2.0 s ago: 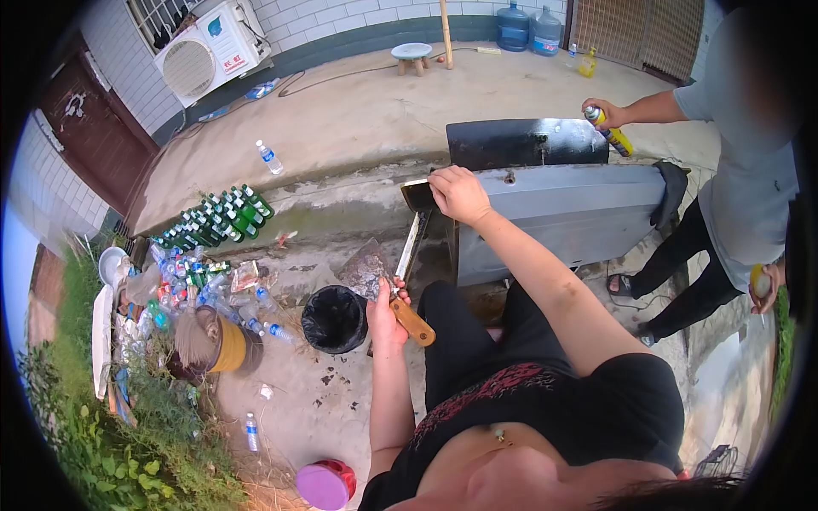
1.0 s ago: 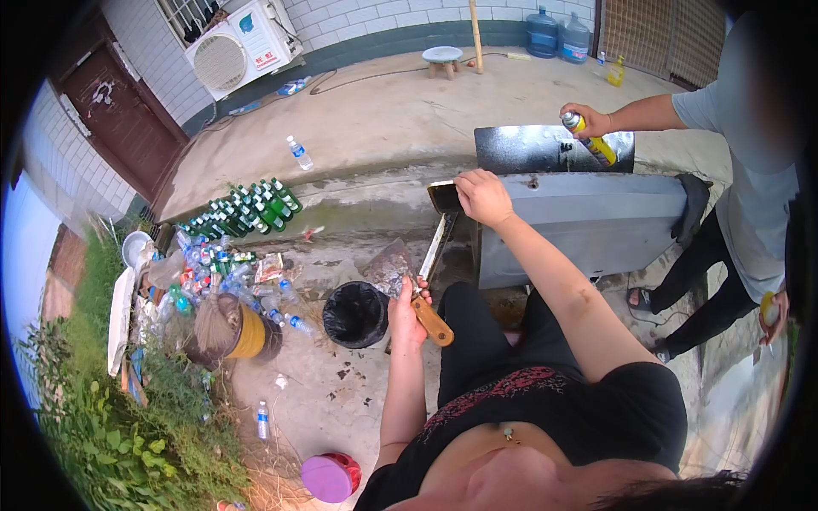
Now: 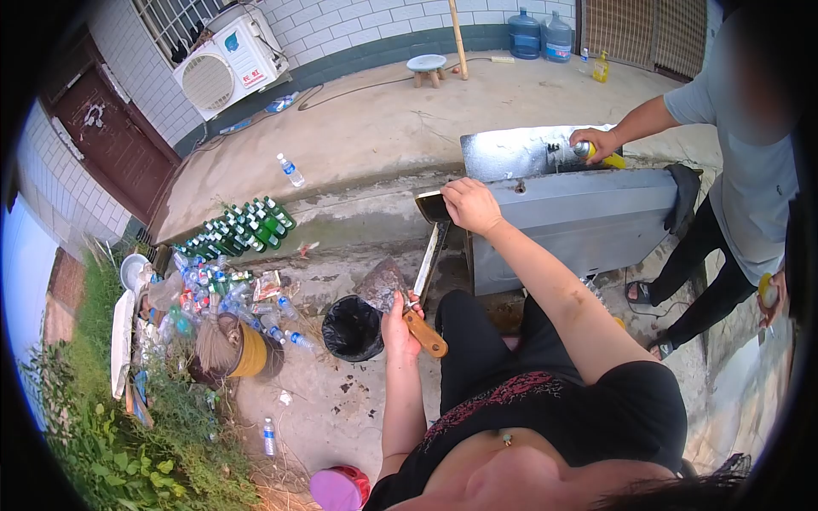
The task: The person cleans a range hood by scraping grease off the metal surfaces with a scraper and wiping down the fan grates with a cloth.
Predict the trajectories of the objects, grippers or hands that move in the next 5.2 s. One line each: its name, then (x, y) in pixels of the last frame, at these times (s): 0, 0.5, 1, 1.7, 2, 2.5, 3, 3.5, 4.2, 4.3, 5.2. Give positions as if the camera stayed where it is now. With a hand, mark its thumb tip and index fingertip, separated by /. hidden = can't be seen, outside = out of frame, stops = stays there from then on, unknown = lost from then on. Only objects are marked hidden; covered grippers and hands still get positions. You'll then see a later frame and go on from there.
wooden-handled metal scraper: (404, 308) (399, 313) (370, 413) (387, 434) (387, 433) (386, 439) (389, 434) (390, 434) (395, 336) (386, 365) (375, 445)
left hand: (393, 291)/(407, 292) (389, 297)/(400, 297) (364, 405)/(370, 406) (389, 429)/(392, 432) (392, 431)/(394, 433) (392, 438)/(394, 442) (394, 433)/(396, 436) (395, 434)/(397, 436) (403, 326)/(401, 330) (393, 358)/(391, 361) (378, 440)/(379, 442)

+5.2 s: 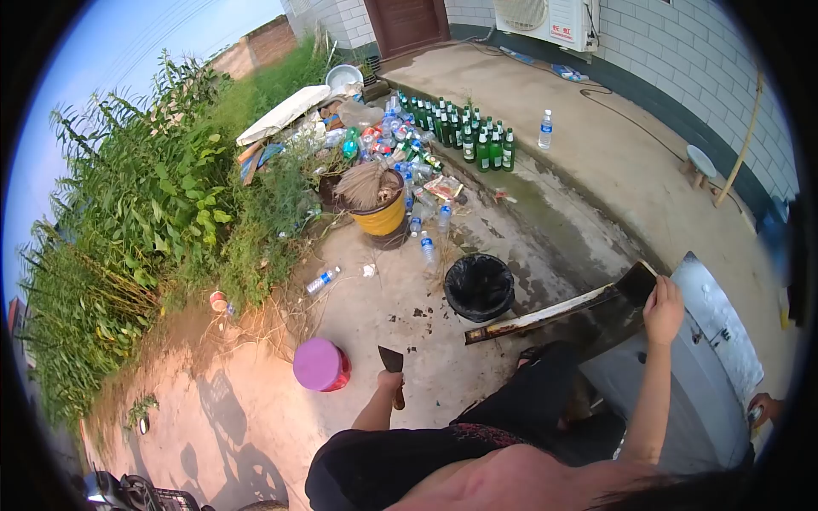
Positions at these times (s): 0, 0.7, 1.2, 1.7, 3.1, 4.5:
wooden-handled metal scraper: (394, 376) (383, 384) (395, 381) (395, 386) (454, 353) (656, 298)
left hand: (400, 375)/(398, 377) (385, 389)/(386, 391) (398, 385)/(397, 387) (397, 387)/(399, 389) (462, 348)/(461, 350) (658, 293)/(658, 300)
right hand: (657, 288)/(661, 277) (658, 289)/(661, 277) (657, 290)/(662, 277) (658, 289)/(662, 279) (656, 293)/(662, 282) (703, 354)/(710, 341)

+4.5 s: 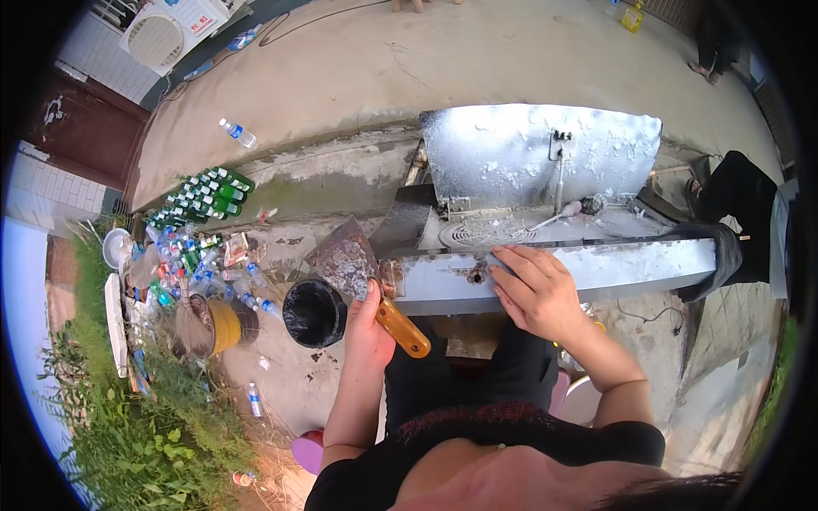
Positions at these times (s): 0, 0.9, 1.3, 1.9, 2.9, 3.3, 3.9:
wooden-handled metal scraper: (371, 291) (381, 253) (381, 253) (381, 251) (381, 251) (385, 248) (391, 241)
small scouring wad: (591, 204) (591, 204) (591, 204) hidden (597, 190) (597, 190) (597, 130)
pink-handled screwdriver: (562, 213) (562, 213) (562, 213) (555, 225) (555, 223) (558, 222) (580, 218)
left hand: (367, 285)/(378, 285) (379, 234)/(392, 244) (378, 239)/(391, 249) (378, 241)/(391, 244) (379, 236)/(394, 244) (383, 233)/(399, 240) (379, 227)/(404, 234)
right hand: (503, 288)/(500, 268) (700, 219)/(698, 211) (607, 194)/(598, 190) (569, 207)/(561, 205) (577, 215)/(571, 214) (578, 209)/(575, 208) (432, 238)/(421, 223)

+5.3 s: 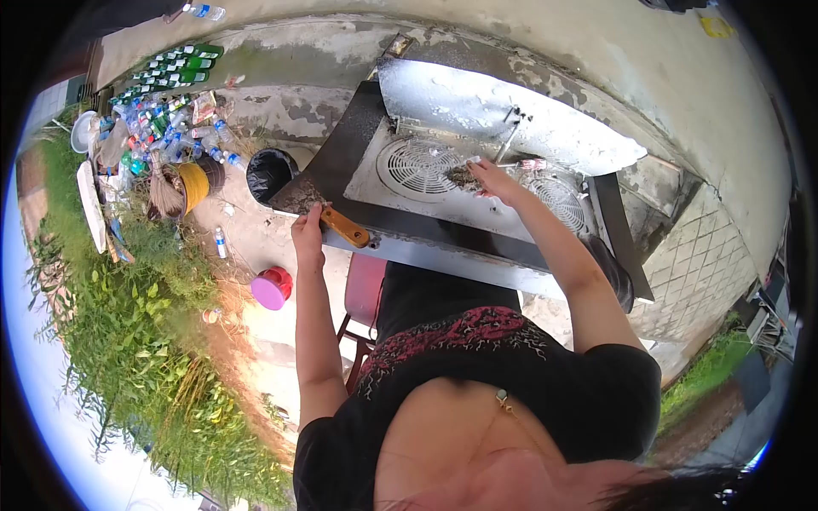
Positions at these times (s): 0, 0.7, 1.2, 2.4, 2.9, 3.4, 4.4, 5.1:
small scouring wad: (463, 178) (372, 181) (360, 183) (382, 128) (379, 124) (359, 126) (392, 142) (386, 131)
left hand: (316, 203)/(326, 204) (320, 201)/(322, 220) stops
right hand: (467, 164)/(467, 172) (396, 200)/(397, 185) (390, 210)/(383, 194) (393, 145)/(400, 140) (391, 139)/(394, 136) (380, 140)/(387, 136) (413, 155)/(415, 146) (404, 146)/(406, 140)

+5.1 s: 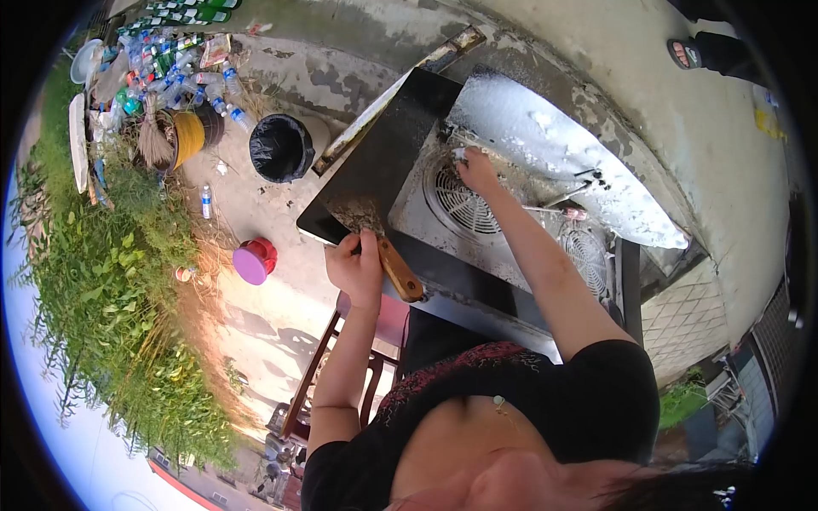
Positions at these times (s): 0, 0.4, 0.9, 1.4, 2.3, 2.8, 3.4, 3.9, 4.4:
small scouring wad: (460, 156) (461, 167) (454, 159) (461, 163) (482, 185) (450, 187) (460, 201) (469, 210) (505, 220)
right hand: (458, 165)/(461, 158) (465, 177)/(461, 168) (457, 176)/(456, 165) (465, 175)/(461, 161) (484, 200)/(485, 194) (452, 198)/(455, 192) (462, 213)/(461, 203) (473, 221)/(471, 213) (506, 222)/(507, 211)

